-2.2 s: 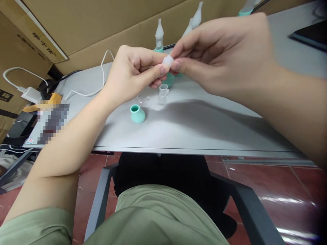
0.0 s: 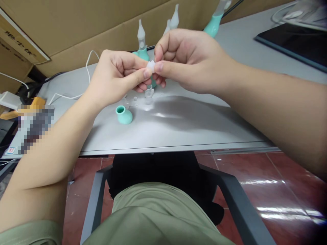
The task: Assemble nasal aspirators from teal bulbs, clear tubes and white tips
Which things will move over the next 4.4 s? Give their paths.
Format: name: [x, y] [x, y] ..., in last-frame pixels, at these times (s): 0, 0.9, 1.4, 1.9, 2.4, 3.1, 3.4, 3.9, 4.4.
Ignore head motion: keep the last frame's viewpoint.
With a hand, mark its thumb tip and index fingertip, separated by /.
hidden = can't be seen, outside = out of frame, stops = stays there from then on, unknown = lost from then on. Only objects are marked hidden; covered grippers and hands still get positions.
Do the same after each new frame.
white silicone tip: [151, 67] [150, 68] [150, 102] [149, 108] stops
teal bulb: hidden [162, 66] [162, 66] [162, 66] [163, 65] [155, 61] [147, 57] [143, 69] [142, 72]
clear plastic tube: hidden hidden [165, 48] [165, 48] [165, 48] [167, 41] [170, 33] [161, 55] [172, 46]
white silicone tip: [168, 27] [168, 27] [168, 27] [168, 27] [167, 34] [179, 20] [193, 4] [185, 30] [184, 30]
left hand: [153, 69]/[145, 77] [152, 70]/[149, 68] [154, 102]/[149, 100] [153, 110]/[150, 101] [140, 43]/[136, 63] [145, 43]/[141, 41] [164, 62]/[157, 65] [177, 66]/[158, 80] [168, 68]/[152, 82]
right hand: [140, 71]/[157, 62] [167, 65]/[157, 62] [167, 105]/[161, 104] [167, 64]/[171, 65] [164, 58]/[163, 44] unknown

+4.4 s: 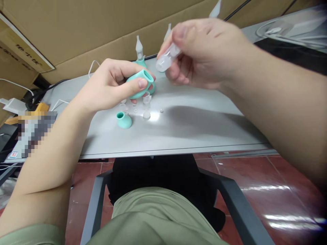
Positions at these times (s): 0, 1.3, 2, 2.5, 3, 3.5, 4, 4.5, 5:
teal bulb: [139, 84] [182, 85] stops
clear plastic tube: [166, 61] [188, 77] [173, 65] [176, 67] [179, 69] [189, 90] [185, 94] [188, 89] [185, 87]
white silicone tip: [175, 48] [197, 51] [163, 63] [166, 67] [168, 69] [166, 90] [171, 99] [178, 107] [183, 112]
left hand: [162, 80]/[149, 91] [177, 68]/[184, 39] [185, 59]/[169, 62] [194, 55]/[168, 66] [190, 67]/[171, 72] [168, 95]/[172, 89] [172, 105]/[180, 101] [174, 106]/[179, 111] [178, 111]/[179, 116]
right hand: [157, 29]/[162, 56] [181, 77]/[183, 63] [158, 80]/[165, 60] [160, 83]/[171, 69] [166, 76]/[168, 71] [184, 98]/[177, 88] [180, 97]/[177, 91] [185, 92]/[176, 89] [184, 91]/[171, 87]

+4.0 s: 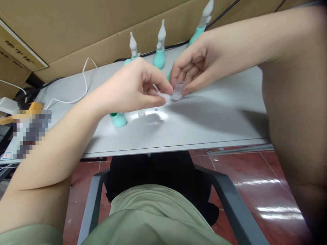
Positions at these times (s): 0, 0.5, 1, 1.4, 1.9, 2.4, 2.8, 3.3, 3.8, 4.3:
clear plastic tube: [178, 92] [181, 87] [178, 85] [176, 84] [165, 70] [164, 71] [166, 71] [169, 79] [168, 77] [168, 75]
white silicone tip: [163, 97] [170, 105] [175, 109] stops
small white valve cap: hidden hidden hidden hidden hidden [168, 68] [168, 67] [172, 73] [172, 71] [172, 70]
left hand: [165, 103]/[172, 99] [167, 104]/[172, 109] [171, 109]/[172, 114] [181, 77]/[169, 78] [180, 82]/[163, 73] [192, 85]/[161, 71] [192, 76]/[166, 68] [175, 92]/[170, 76] [175, 92]/[173, 75] [172, 86]/[174, 73]
right hand: [173, 95]/[171, 89] [179, 90]/[170, 87] [178, 89]/[165, 85] [177, 82]/[166, 78] [153, 79]/[171, 57] [152, 77]/[168, 70] [158, 71]/[170, 72] [166, 73]/[176, 77] [162, 73]/[170, 72] [161, 72]/[173, 73]

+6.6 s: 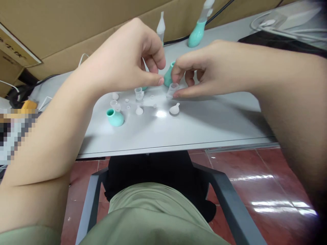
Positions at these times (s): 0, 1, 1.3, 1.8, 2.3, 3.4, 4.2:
white silicone tip: [175, 110] [176, 66] [169, 60] [172, 46] [175, 50] [176, 36] [179, 46]
right hand: [174, 93]/[174, 85] [153, 72]/[171, 75] [159, 55]/[177, 54] [149, 52]/[173, 52] [151, 67]/[173, 55] [153, 40]/[171, 44] [162, 67]/[185, 56]

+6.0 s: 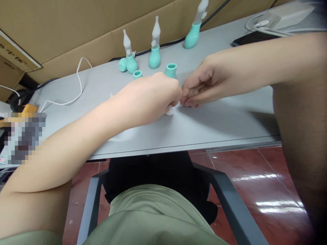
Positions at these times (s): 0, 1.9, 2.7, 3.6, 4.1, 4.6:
white silicone tip: hidden [111, 98] [111, 98] [113, 97] [112, 94] [108, 89]
left hand: [157, 102]/[163, 112] [107, 88]/[107, 94] [109, 100]/[108, 99] [111, 98]/[111, 99] [114, 99]/[115, 95] [115, 94]/[112, 92]
right hand: [185, 101]/[181, 103] [140, 73]/[136, 70] [133, 93]/[130, 100] [122, 106]/[127, 103] unknown

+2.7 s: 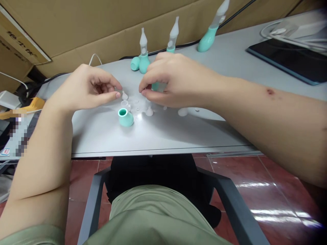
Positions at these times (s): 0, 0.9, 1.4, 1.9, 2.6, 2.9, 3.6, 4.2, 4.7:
white silicone tip: [125, 95] [125, 95] [124, 92] [122, 87] [128, 73] [127, 71] [128, 72] [131, 79] [128, 71]
left hand: [123, 97]/[120, 96] [123, 96]/[122, 97] [126, 96]/[127, 93] [128, 92]/[124, 90] [130, 77]/[130, 70] [132, 80]/[130, 67] [131, 84]/[125, 67] [130, 92]/[124, 75] [127, 85]/[122, 69]
right hand: [146, 92]/[142, 99] [131, 104]/[138, 102] unknown

